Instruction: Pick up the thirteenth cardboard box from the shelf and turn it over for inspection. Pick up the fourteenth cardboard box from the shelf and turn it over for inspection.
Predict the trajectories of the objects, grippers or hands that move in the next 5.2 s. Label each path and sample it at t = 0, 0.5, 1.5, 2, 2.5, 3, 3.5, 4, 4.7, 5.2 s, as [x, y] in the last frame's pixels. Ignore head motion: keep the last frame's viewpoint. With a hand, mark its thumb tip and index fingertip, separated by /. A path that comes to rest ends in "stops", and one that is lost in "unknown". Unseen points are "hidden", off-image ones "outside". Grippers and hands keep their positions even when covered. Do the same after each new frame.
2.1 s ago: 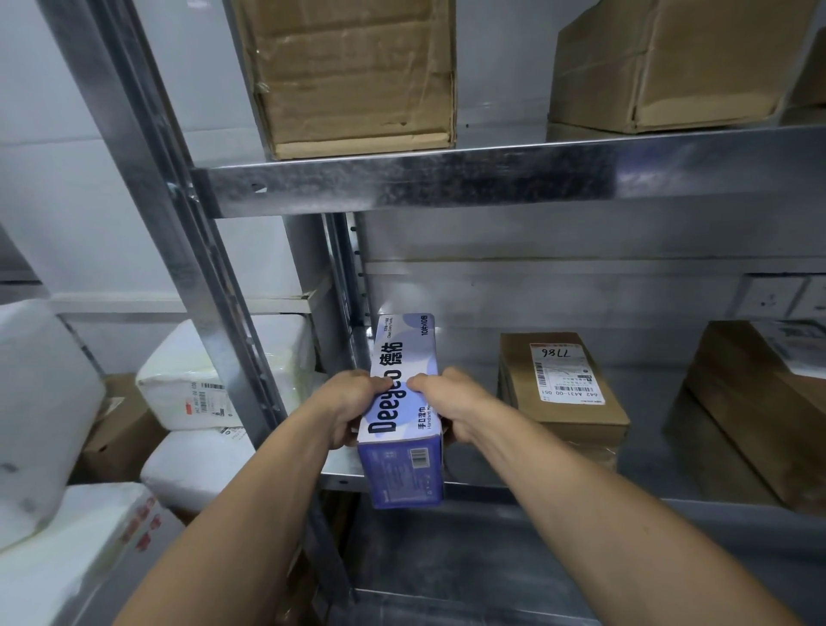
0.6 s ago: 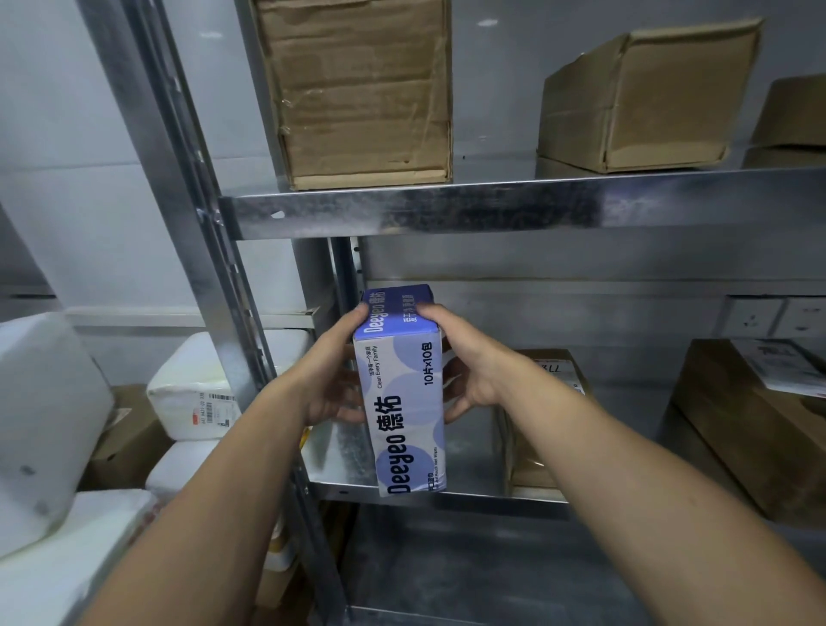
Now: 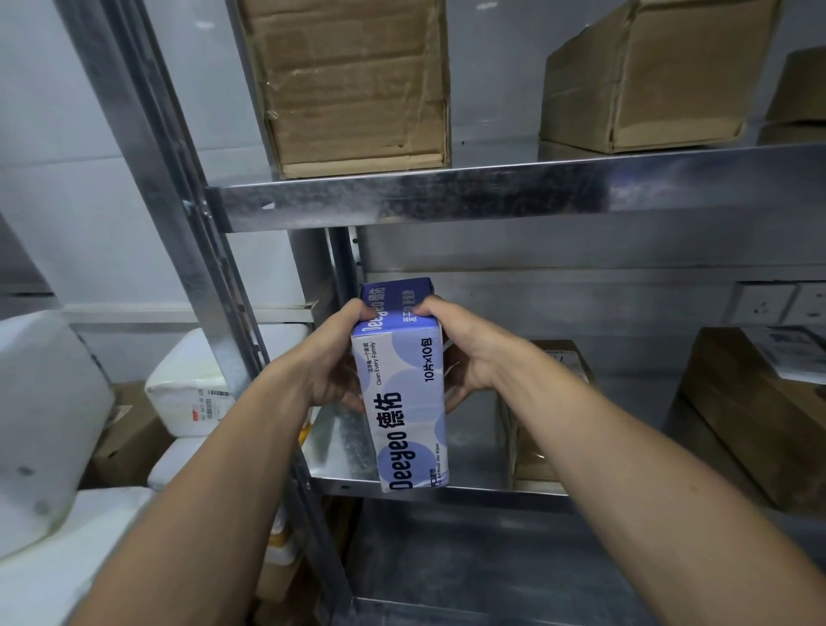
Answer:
purple and white Deeyeo box: [401, 385] [393, 355] [405, 411] [406, 415] [418, 409] [411, 401] [392, 400] [388, 398] [379, 396] [379, 396]
left hand: [375, 316]/[388, 352] [366, 350]/[381, 356] [388, 381]/[389, 389] [388, 402]/[392, 401] [365, 389]/[376, 411] [364, 424]/[369, 432] [356, 385]/[368, 395] [356, 373]/[351, 378] [501, 350]/[501, 347] [526, 383]/[513, 382]
right hand: [409, 320]/[411, 350] [445, 292]/[436, 340] [406, 378]/[418, 382] [408, 393]/[411, 388] [427, 387]/[427, 380] [446, 387]/[460, 370] [430, 392]/[417, 417] [429, 389]/[421, 407] [594, 347]/[579, 359] [623, 379]/[606, 394]

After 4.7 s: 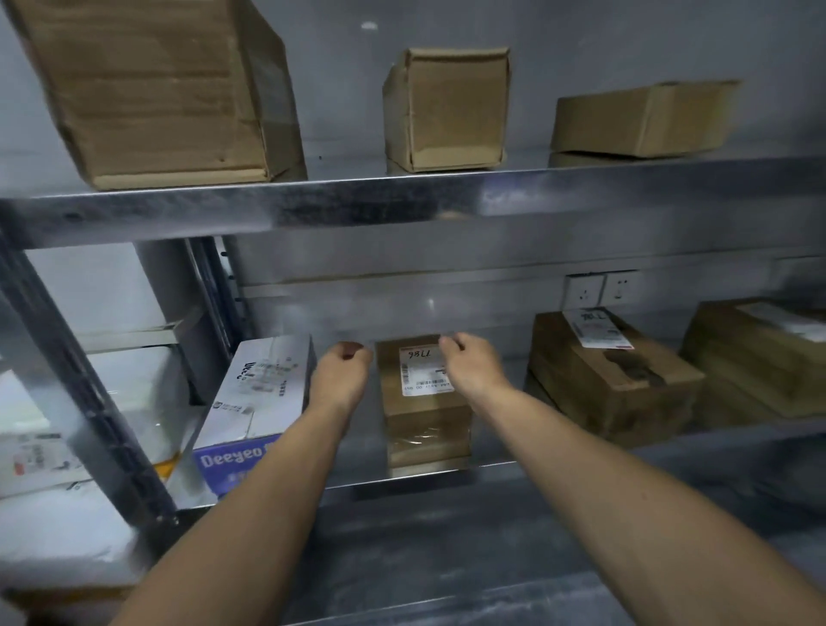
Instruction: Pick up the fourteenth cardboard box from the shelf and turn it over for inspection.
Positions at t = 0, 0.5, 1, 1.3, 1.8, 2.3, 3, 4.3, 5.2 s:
small brown cardboard box with white label: [422, 388] [422, 388] [426, 385] [425, 394] [425, 380] [413, 356] stops
left hand: [367, 349]/[368, 347] [393, 377]/[385, 378] [391, 370]/[411, 388] [385, 377]/[401, 394] [384, 367]/[402, 376] [369, 359]/[386, 362] [369, 338]/[375, 341] [367, 357]/[375, 351] [356, 341]/[376, 357]
right hand: [444, 337]/[435, 350] [473, 363]/[463, 378] [462, 375]/[446, 396] [460, 371]/[445, 394] [461, 361]/[444, 380] [463, 348]/[449, 363] [453, 336]/[434, 352] [452, 353]/[442, 363] [455, 322]/[442, 340]

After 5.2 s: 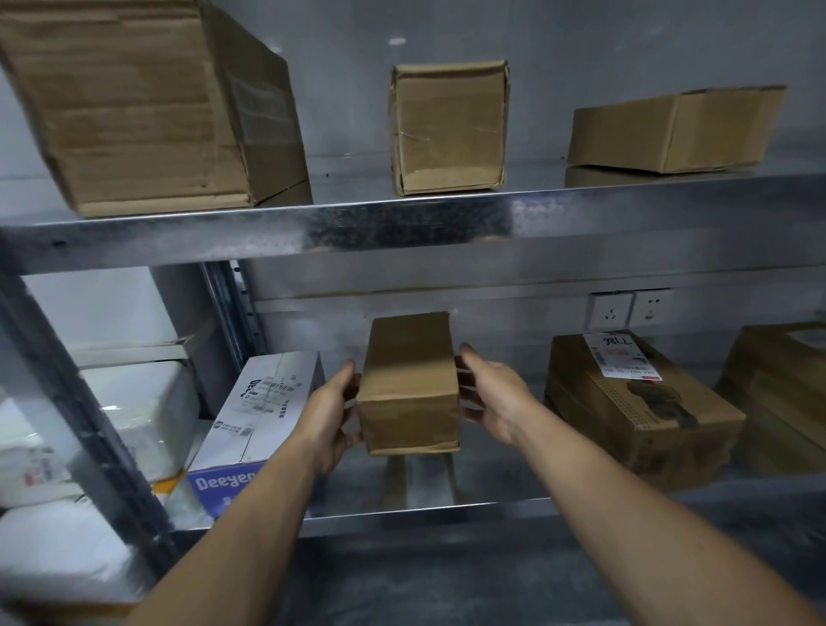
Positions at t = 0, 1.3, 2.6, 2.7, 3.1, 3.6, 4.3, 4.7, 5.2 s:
left hand: [355, 365]/[376, 382] [349, 380]/[366, 383] [359, 375]/[371, 369] [359, 374]/[376, 372] [350, 366]/[371, 365] [358, 364]/[369, 360] [358, 372]/[379, 374] [345, 365]/[371, 373] [360, 364]/[368, 371]
right hand: [459, 347]/[446, 366] [460, 392]/[458, 357] [450, 389]/[432, 389] [445, 390]/[425, 396] [445, 374]/[430, 374] [445, 363]/[432, 367] [438, 371]/[425, 378] [448, 360]/[430, 370] [435, 353]/[424, 366]

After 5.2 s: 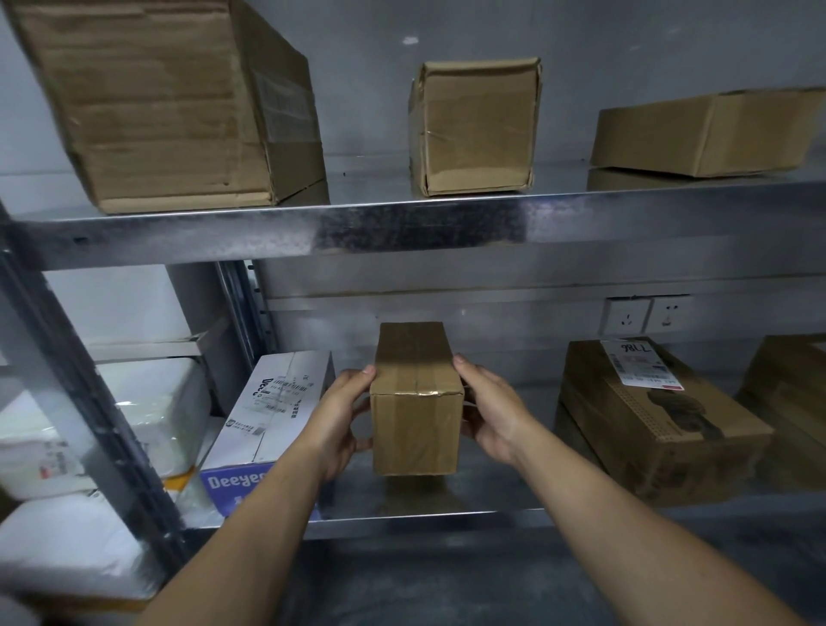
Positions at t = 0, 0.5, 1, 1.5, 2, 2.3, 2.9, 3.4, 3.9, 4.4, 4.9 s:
small brown cardboard box with white label: [417, 398] [422, 389] [425, 413] [437, 442] [435, 444] [436, 444] [434, 430] [428, 408] stops
left hand: [375, 366]/[383, 373] [360, 380]/[364, 389] [383, 391]/[392, 399] [411, 411]/[398, 411] [413, 418]/[403, 411] [413, 417]/[405, 411] [409, 412]/[400, 402] [387, 357]/[393, 368] [376, 344]/[391, 370] [391, 370]/[390, 383] [387, 352]/[397, 387]
right hand: [451, 357]/[439, 369] [464, 369]/[452, 371] [476, 406]/[458, 401] [451, 414]/[456, 428] [450, 420]/[452, 426] [450, 420]/[451, 427] [448, 414]/[452, 420] [469, 338]/[457, 362] [455, 337]/[450, 369] [437, 366]/[441, 380] [454, 342]/[440, 378]

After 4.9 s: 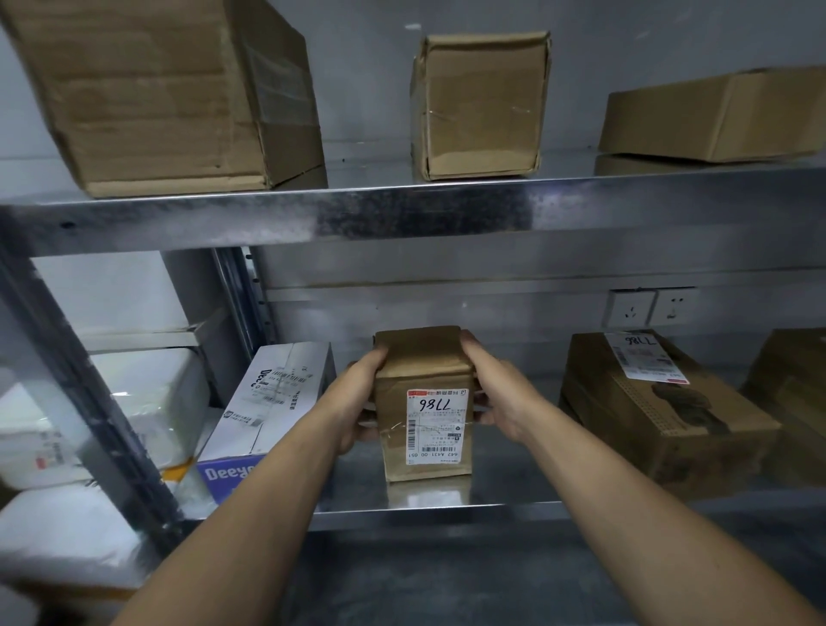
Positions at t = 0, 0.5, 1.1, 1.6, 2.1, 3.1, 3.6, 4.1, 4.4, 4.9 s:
small brown cardboard box with white label: [425, 403] [431, 399] [417, 401] [423, 424] [425, 432] [433, 388] [431, 393] [426, 394] [433, 396] [434, 401]
left hand: [387, 343]/[397, 378] [373, 385]/[387, 381] [394, 367]/[392, 362] [400, 390]/[393, 383] [405, 392]/[393, 391] [413, 358]/[414, 371] [409, 364]/[409, 374] [381, 339]/[384, 356] [378, 383]/[383, 347] [395, 384]/[395, 355]
right hand: [456, 333]/[441, 370] [466, 363]/[465, 355] [453, 352]/[443, 376] [431, 395]/[436, 397] [429, 397]/[441, 406] [437, 362]/[433, 380] [434, 363]/[433, 383] [446, 388]/[449, 367] [469, 369]/[480, 354] [468, 362]/[458, 368]

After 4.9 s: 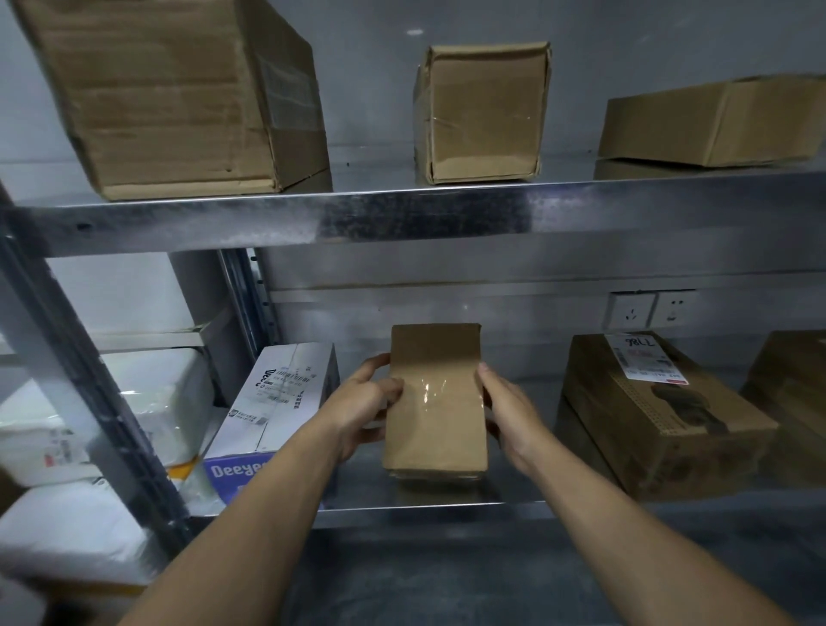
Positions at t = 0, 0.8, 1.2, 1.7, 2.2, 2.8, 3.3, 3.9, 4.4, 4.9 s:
small brown cardboard box with white label: [436, 401] [434, 439] [428, 436] [443, 410] [435, 429] [426, 424] [441, 400] [446, 408] [440, 411] [438, 409]
left hand: [398, 384]/[398, 356] [407, 413]/[394, 387] [397, 410]/[386, 390] [400, 393]/[412, 400] [420, 400]/[420, 406] [404, 401]/[407, 410] [399, 396]/[390, 390] [402, 388]/[433, 400] [408, 379]/[422, 392] [412, 380]/[417, 393]
right hand: [470, 363]/[460, 369] [435, 412]/[445, 411] [460, 387]/[450, 409] [463, 383]/[452, 385] [452, 397]/[442, 405] [476, 390]/[466, 394] [489, 404]/[471, 406] [488, 395]/[466, 408] [476, 381]/[450, 411] [477, 380]/[453, 406]

